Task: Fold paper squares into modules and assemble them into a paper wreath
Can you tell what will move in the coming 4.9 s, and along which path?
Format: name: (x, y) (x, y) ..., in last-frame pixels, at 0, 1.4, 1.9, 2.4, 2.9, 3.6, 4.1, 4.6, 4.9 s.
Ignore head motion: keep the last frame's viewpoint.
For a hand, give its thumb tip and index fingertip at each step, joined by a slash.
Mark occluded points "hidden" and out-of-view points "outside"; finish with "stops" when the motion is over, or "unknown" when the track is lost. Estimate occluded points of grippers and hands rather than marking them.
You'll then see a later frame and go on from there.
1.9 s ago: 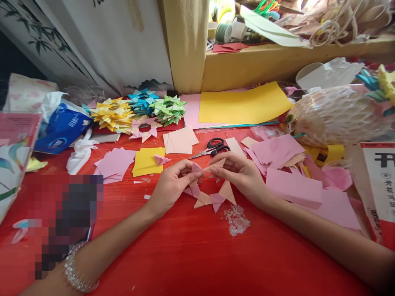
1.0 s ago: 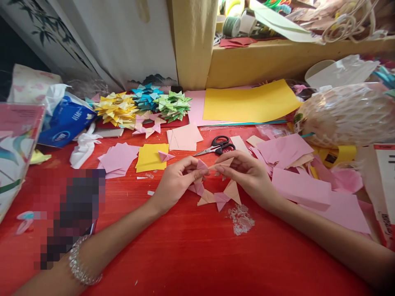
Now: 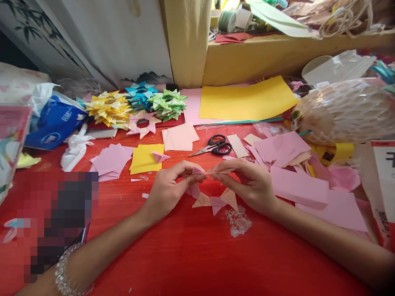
left hand: (204, 176)/(202, 176) (204, 176)/(202, 167) (203, 177)/(203, 167) (203, 177)/(201, 174) (203, 176)/(202, 177) stops
right hand: (218, 176)/(215, 174) (217, 173)/(214, 168) (216, 175)/(214, 169) (216, 175)/(213, 169) (216, 175)/(212, 175) (217, 175)/(210, 178) (212, 173)/(211, 178) (212, 176)/(215, 182) (212, 176)/(213, 181)

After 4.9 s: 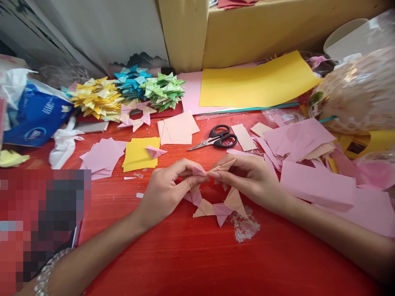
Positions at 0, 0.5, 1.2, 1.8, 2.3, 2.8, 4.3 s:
pink and peach paper wreath: (215, 202) (211, 199) (209, 203) (213, 211) (212, 205) (211, 202) (220, 206)
folded pink paper module: (155, 152) (155, 152) (155, 152) (149, 151) (216, 145) (219, 173) (220, 179)
folded peach paper module: (223, 167) (217, 163) (213, 165) (207, 180) (200, 171) (198, 169) (206, 175)
left hand: (204, 177)/(203, 176) (197, 168)/(200, 165) (205, 173)/(206, 168) (206, 182)/(212, 173) (205, 180)/(203, 166) (203, 170)/(202, 169) (203, 176)/(207, 174)
right hand: (213, 175)/(214, 180) (213, 162)/(211, 181) (205, 172)/(215, 189) (151, 154)/(151, 152) (218, 148)/(215, 139) (219, 175)/(218, 171) (234, 186)/(222, 192)

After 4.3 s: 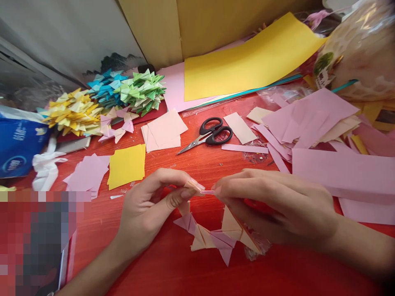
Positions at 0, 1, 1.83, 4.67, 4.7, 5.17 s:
folded pink paper module: (210, 192) (220, 188) (221, 187) (175, 224) stops
folded peach paper module: (194, 187) (195, 189) (195, 183) (144, 236) stops
left hand: (191, 189)/(194, 187) (190, 190)/(197, 186) (195, 187)/(198, 179) outside unknown
right hand: (230, 198)/(213, 213) (228, 192)/(219, 193) (225, 190)/(219, 191) unknown

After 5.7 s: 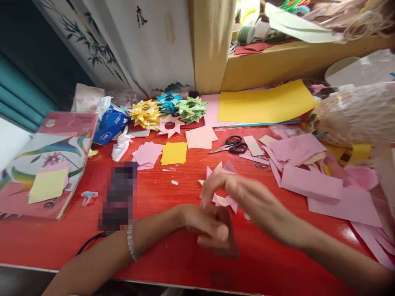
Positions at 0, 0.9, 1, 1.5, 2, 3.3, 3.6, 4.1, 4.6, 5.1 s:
pink and peach paper wreath: (221, 186) (225, 184) (228, 185) (232, 188) (239, 188) (238, 180) (237, 181) (235, 182) stops
folded pink paper module: (229, 168) (244, 148) (243, 149) (237, 160) (237, 166) (232, 175) (239, 169) (235, 161) (236, 157) (239, 164)
folded peach paper module: (218, 169) (224, 162) (224, 161) (223, 163) (226, 172) (224, 169) (224, 169) (222, 167) stops
right hand: (226, 177)/(216, 203) (246, 148)/(235, 145) (244, 149)/(233, 143) (242, 153)/(232, 149) (238, 166)/(233, 162) (242, 174)/(235, 171) (241, 172)/(235, 161) (238, 160)/(230, 159) (242, 155)/(237, 150) (238, 165)/(236, 162)

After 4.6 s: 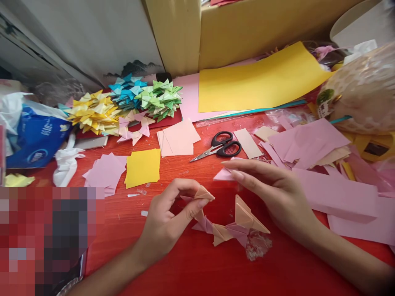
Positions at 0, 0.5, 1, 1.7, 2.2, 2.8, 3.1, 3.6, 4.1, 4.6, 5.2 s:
pink and peach paper wreath: (225, 224) (226, 226) (227, 226) (229, 230) (232, 231) (237, 235) (237, 236) (239, 238) (240, 240) (237, 238) (236, 236)
folded pink paper module: (224, 175) (231, 189) (233, 194) (234, 209) (234, 207) (239, 210) (245, 217) (243, 213) (243, 213) (255, 238) (253, 225)
folded peach paper module: (204, 194) (202, 194) (201, 195) (200, 199) (201, 206) (203, 211) (205, 213) (204, 212) (204, 212) (204, 225) (203, 226)
left hand: (202, 202)/(205, 196) (199, 199)/(203, 196) (198, 201)/(202, 196) (198, 203)/(204, 197) (199, 208)/(208, 204) (200, 212)/(211, 208) (201, 214)/(211, 208) (201, 214)/(212, 207) (201, 215)/(214, 205) (196, 223)/(214, 216) (200, 224)/(213, 217)
right hand: (234, 174)/(225, 166) (229, 196)/(225, 192) (232, 198)/(228, 196) (237, 208)/(226, 213) (234, 208)/(225, 212) (236, 214)/(230, 215) (234, 219)/(232, 220) (232, 219)/(228, 222) (233, 218)/(226, 222) (242, 225)/(227, 240) (241, 225)/(227, 235)

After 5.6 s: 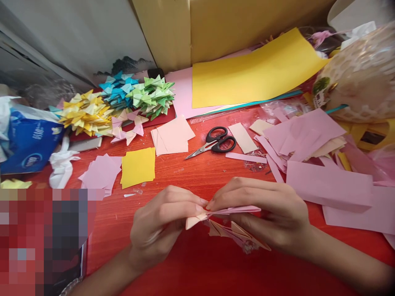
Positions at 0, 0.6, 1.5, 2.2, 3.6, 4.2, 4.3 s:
pink and peach paper wreath: (226, 229) (217, 224) (219, 229) (204, 188) (208, 203) stops
folded pink paper module: (236, 210) (219, 187) (219, 186) (189, 161) (189, 187) stops
folded peach paper module: (196, 220) (194, 189) (201, 191) (181, 180) hidden hidden hidden
left hand: (193, 220)/(205, 212) (191, 194)/(195, 189) (201, 196)/(208, 189) (185, 183)/(183, 177) (193, 193)/(196, 189) stops
right hand: (226, 213)/(213, 219) (213, 188)/(220, 209) (209, 188)/(223, 208) (218, 183)/(212, 194) (221, 195)/(206, 194) stops

